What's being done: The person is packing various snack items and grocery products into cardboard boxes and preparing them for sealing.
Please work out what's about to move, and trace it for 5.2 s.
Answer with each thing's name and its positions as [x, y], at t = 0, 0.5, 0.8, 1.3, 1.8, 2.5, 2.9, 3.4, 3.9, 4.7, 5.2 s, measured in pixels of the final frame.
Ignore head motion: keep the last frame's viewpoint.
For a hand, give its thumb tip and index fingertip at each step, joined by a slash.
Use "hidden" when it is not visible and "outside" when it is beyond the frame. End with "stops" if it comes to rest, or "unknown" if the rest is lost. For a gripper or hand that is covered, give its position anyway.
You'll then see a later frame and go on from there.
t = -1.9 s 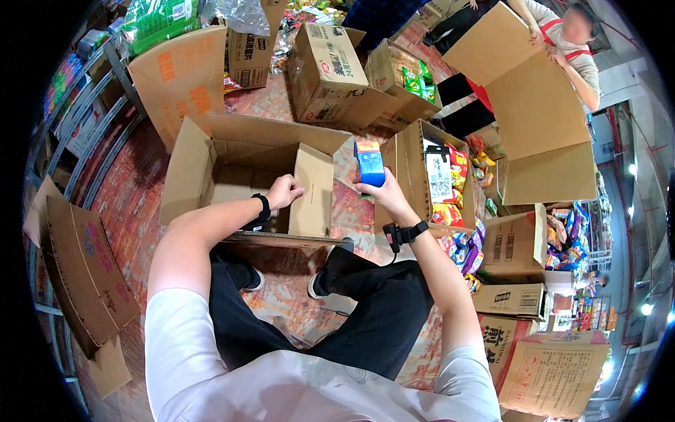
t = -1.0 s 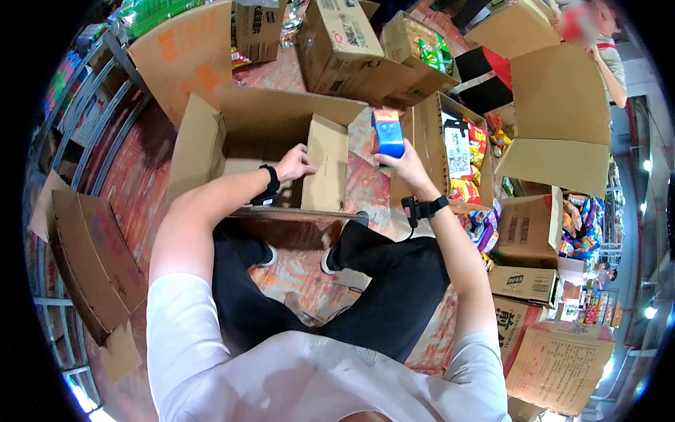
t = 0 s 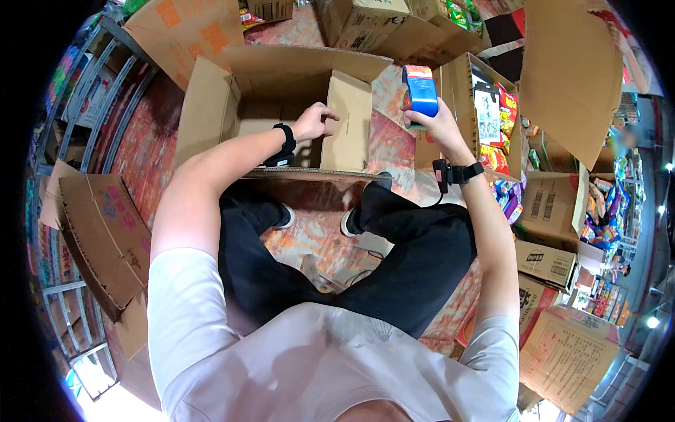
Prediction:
blue and orange tape dispenser: [421, 92] [424, 93] [427, 93] [428, 94] [430, 94] [430, 93] [429, 93] [429, 94] [430, 96] [435, 96] [437, 96]
left hand: [331, 129]/[337, 119] [333, 130]/[332, 131] [336, 121]/[333, 128] [333, 126]/[334, 122] [334, 126]/[333, 124] [334, 121]/[333, 124] [332, 112]/[330, 121] [328, 126]/[325, 130] stops
right hand: [408, 110]/[418, 99] [412, 111]/[421, 100] [415, 112]/[423, 101] [416, 111]/[424, 100] [418, 112]/[425, 101] [417, 112]/[426, 101] [418, 112]/[425, 102] [418, 113]/[424, 103] [419, 114]/[424, 104] [425, 113]/[427, 103] [426, 114]/[428, 104]

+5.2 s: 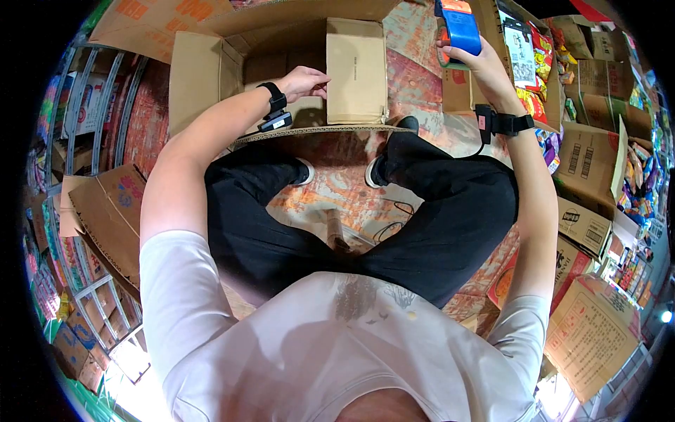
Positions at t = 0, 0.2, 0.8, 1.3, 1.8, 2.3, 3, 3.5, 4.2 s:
open brown cardboard box: [283, 70] [283, 70] [300, 57] [314, 56] [300, 72] [311, 70] [297, 78] [274, 82] [266, 86]
blue and orange tape dispenser: [460, 28] [460, 27] [461, 30] [442, 38] [373, 74] [380, 82] [331, 73] [312, 88] [359, 96]
left hand: [332, 75]/[331, 81] [331, 76]/[329, 81] [389, 62]/[379, 80] [395, 80]/[397, 62] [194, 144]/[185, 103] [241, 140]/[233, 138] [195, 137]/[197, 125] [196, 136]/[197, 124] [168, 124]/[166, 111]
right hand: [448, 48]/[451, 37] [448, 49]/[452, 37] [450, 47]/[451, 38] [434, 65]/[445, 47] [395, 99]/[396, 66] [409, 107]/[398, 71] [358, 97]/[354, 61] [326, 98]/[329, 83] [383, 122]/[372, 90]

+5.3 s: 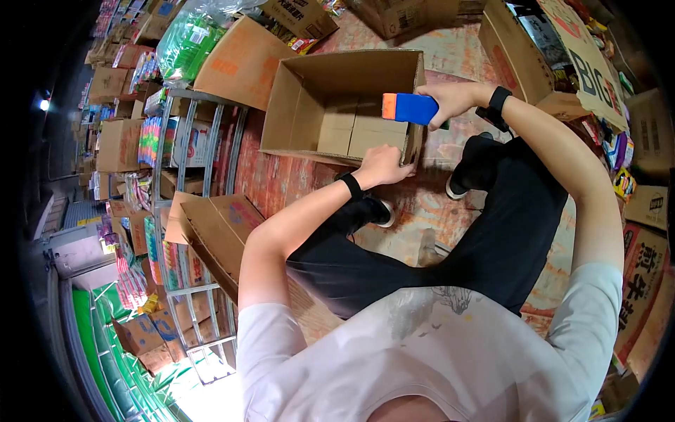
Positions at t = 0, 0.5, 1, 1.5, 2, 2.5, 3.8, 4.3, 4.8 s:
open brown cardboard box: [346, 111] [363, 120] [358, 131] [345, 118] [347, 116] [328, 122] [311, 96] stops
blue and orange tape dispenser: [409, 109] [445, 38] [419, 33] [456, 44] [461, 43] [437, 22] [409, 74] [390, 83] [384, 64]
left hand: [416, 169]/[393, 165] [402, 194]/[393, 193] [310, 203]/[315, 193] [364, 189]/[362, 166] [375, 172]/[364, 171] [290, 186]/[288, 185] [365, 67]/[378, 73] [355, 77]/[365, 77] [346, 75]/[357, 76]
right hand: [435, 126]/[424, 102] [454, 63]/[450, 45] [423, 53]/[423, 41] [461, 62]/[461, 54] [468, 64]/[467, 43] [450, 30]/[449, 29] [433, 90]/[425, 67] [414, 99]/[402, 74] [403, 91]/[392, 58]

